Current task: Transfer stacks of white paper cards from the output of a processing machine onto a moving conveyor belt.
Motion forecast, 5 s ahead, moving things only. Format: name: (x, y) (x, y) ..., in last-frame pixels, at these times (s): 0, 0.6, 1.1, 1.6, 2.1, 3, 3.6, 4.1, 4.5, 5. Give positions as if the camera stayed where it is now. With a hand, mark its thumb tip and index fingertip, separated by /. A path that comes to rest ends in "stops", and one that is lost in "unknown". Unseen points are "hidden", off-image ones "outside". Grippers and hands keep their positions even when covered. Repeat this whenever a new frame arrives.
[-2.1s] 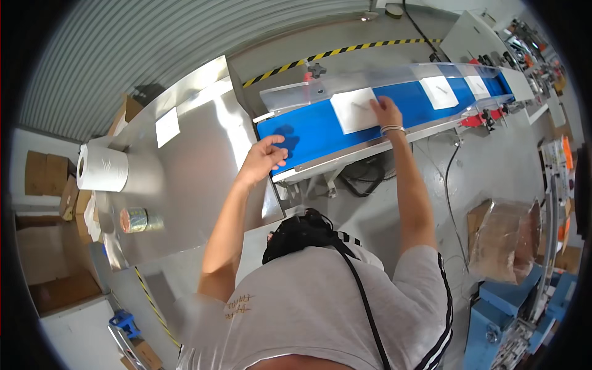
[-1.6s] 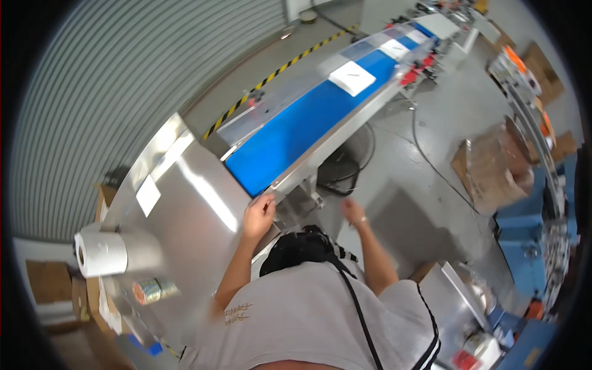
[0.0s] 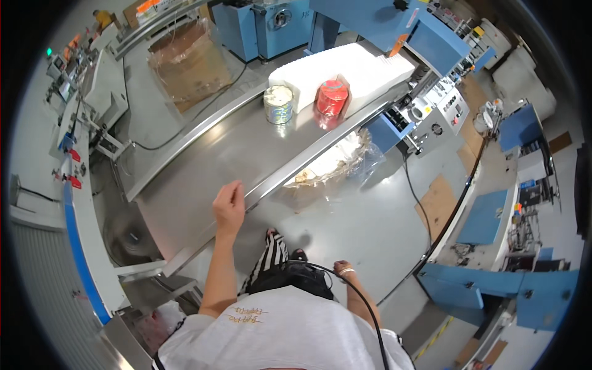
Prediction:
red can: (331, 98) (331, 98) (331, 98) (334, 103) (321, 120) (336, 114) stops
silver can with cream top: (278, 104) (278, 104) (278, 104) (278, 104) (278, 104) (278, 104) (278, 99) (287, 133) (291, 149) (291, 149)
long stack of white paper cards: (319, 68) (319, 68) (319, 68) (319, 68) (319, 68) (319, 68) (319, 68) (319, 68) (310, 78) (317, 81)
left hand: (235, 188)/(235, 183) (287, 170)/(288, 165) (339, 128)/(336, 111) (344, 111)/(335, 94) (330, 133)/(321, 112) (346, 124)/(333, 102) (292, 111)/(267, 92) (292, 146)/(284, 116) (276, 88)/(265, 90) (281, 83)/(278, 87)
right hand: (333, 261)/(332, 262) (375, 182)/(372, 187) (352, 104)/(349, 95) (360, 108)/(356, 95) (361, 110)/(358, 95) (362, 110)/(358, 95) (336, 92)/(332, 78) (307, 101)/(292, 88) (306, 101)/(294, 86) (310, 96)/(305, 83)

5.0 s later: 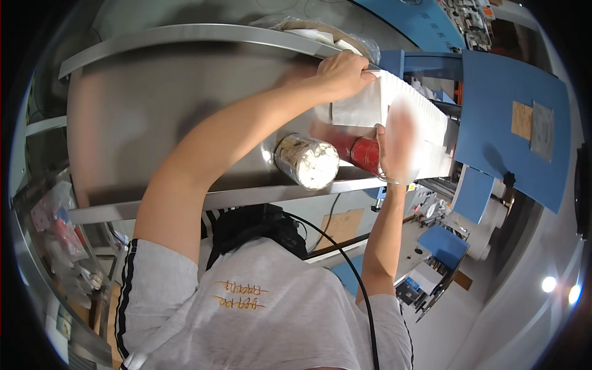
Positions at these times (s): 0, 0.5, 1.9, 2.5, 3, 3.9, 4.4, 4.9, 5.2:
silver can with cream top: (307, 161) (307, 161) (307, 161) (300, 158) (290, 151) (290, 151) (290, 151) (318, 99) (321, 96)
long stack of white paper cards: (388, 100) (392, 103) (393, 106) (398, 108) (397, 108) (395, 109) (395, 107) (398, 109) (410, 117)
left hand: (373, 78)/(362, 73) (368, 77)/(362, 74) (375, 101)/(365, 84) (372, 99)/(363, 85) (372, 104)/(354, 83) (368, 104)/(354, 79) (367, 101)/(348, 80) (359, 100)/(345, 80) (388, 91)/(387, 77)
right hand: (379, 128)/(389, 111) (380, 129)/(389, 113) (368, 157)/(381, 144) (283, 181)/(339, 147) (353, 166)/(366, 157) (399, 167)/(404, 158) (325, 179)/(349, 156) (295, 112)/(332, 86) (332, 143)/(342, 130)

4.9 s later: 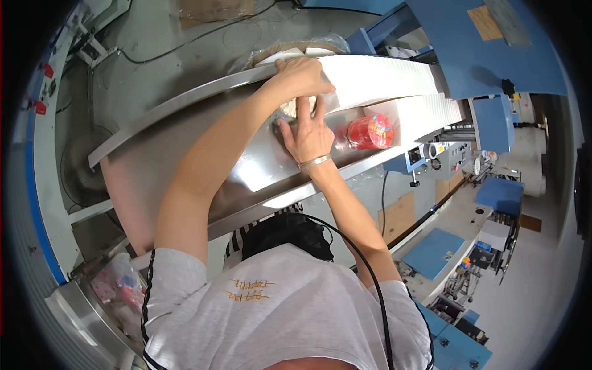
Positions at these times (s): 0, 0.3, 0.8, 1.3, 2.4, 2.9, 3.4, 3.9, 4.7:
red can: (371, 132) (371, 132) (366, 141) (337, 147) stops
long stack of white paper cards: (372, 80) (386, 82) stops
white paper card: hidden hidden (379, 121) (374, 120) (360, 121) (362, 119) (403, 123) (443, 139) (439, 135)
left hand: (331, 90)/(313, 80) (341, 70)/(334, 60) (362, 158)/(368, 131) (393, 124)/(381, 129) (357, 122)/(350, 123) (363, 129)/(356, 118) (384, 136)/(385, 109) (424, 143)/(436, 120) (430, 133)/(428, 119)
right hand: (284, 125)/(300, 91) (322, 136)/(322, 121) (394, 136)/(399, 123) (387, 141)/(397, 125) (389, 137)/(392, 125) (378, 139)/(383, 123) (377, 140)/(385, 122) (378, 130)/(385, 116) (372, 138)/(379, 121)

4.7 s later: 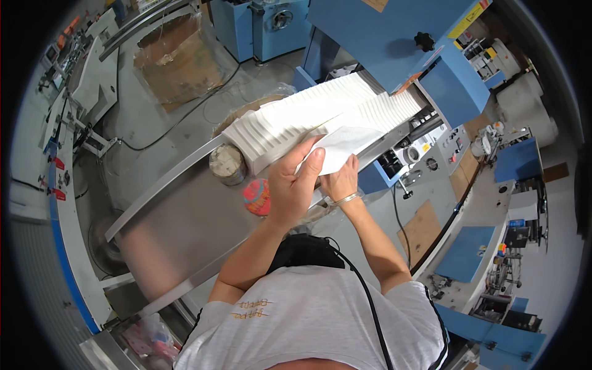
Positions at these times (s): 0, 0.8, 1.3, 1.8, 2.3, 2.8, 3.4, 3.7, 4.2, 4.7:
white paper card: (339, 148) (347, 145) (322, 149) (325, 152) (323, 156) (319, 157) (320, 157) (293, 167) (304, 159) (305, 155)
left hand: (320, 152)/(323, 137) (327, 164)/(333, 150) (297, 144)/(299, 132) (296, 147)/(303, 137) (298, 153)/(303, 141) (297, 155)/(298, 143) (307, 168)/(308, 153) (281, 171)/(280, 157) (306, 179)/(296, 160) (306, 168)/(291, 148)

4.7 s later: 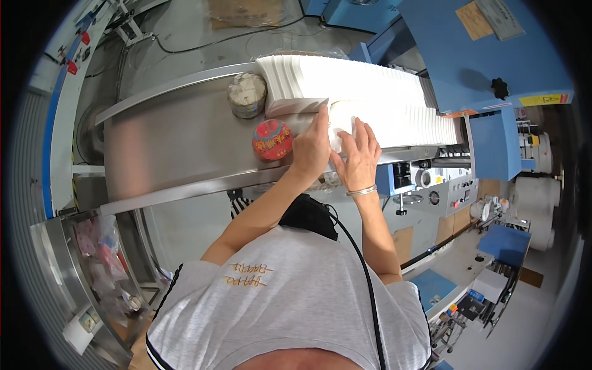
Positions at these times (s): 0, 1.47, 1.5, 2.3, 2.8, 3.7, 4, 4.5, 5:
red can: (272, 140) (299, 137) (303, 137) (308, 135) stops
long stack of white paper cards: (335, 81) (335, 81) (335, 81) (335, 81) (330, 84) (335, 85) (327, 84) (326, 85) (319, 85)
left hand: (327, 134)/(322, 108) (311, 147)/(295, 114) (314, 148)/(298, 114) (300, 138)/(302, 114) (270, 86)/(268, 88) (285, 78)/(275, 75) (279, 81)/(268, 78) (281, 82)/(268, 78) unknown
right hand: (335, 153)/(342, 132) (341, 135)/(345, 131) (341, 136)/(345, 131) (317, 143)/(325, 136) (282, 155)/(286, 149) (412, 94)/(411, 90) (404, 79)/(405, 79) stops

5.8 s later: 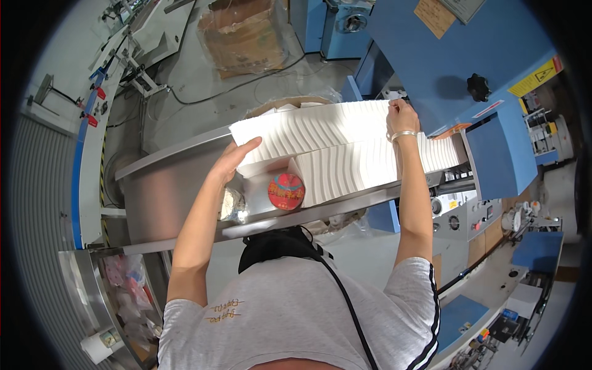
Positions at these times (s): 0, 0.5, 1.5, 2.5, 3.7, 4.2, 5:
silver can with cream top: (231, 204) (231, 204) (231, 204) (231, 204) (228, 202) (309, 117) (341, 127)
long stack of white paper cards: (313, 130) (312, 131) (311, 132) (268, 136) (212, 160) (214, 162) (204, 165)
left hand: (259, 139)/(255, 136) (260, 139)/(256, 136) (260, 139)/(257, 135) (221, 143)/(225, 139) (159, 166)/(165, 156) (154, 169)/(157, 163) (156, 168)/(159, 160)
right hand: (393, 106)/(392, 106) (392, 104)/(393, 105) (386, 109)/(387, 110) (323, 113)/(346, 116) (218, 200)/(255, 175) (302, 131)/(338, 99) (259, 145)/(292, 143)

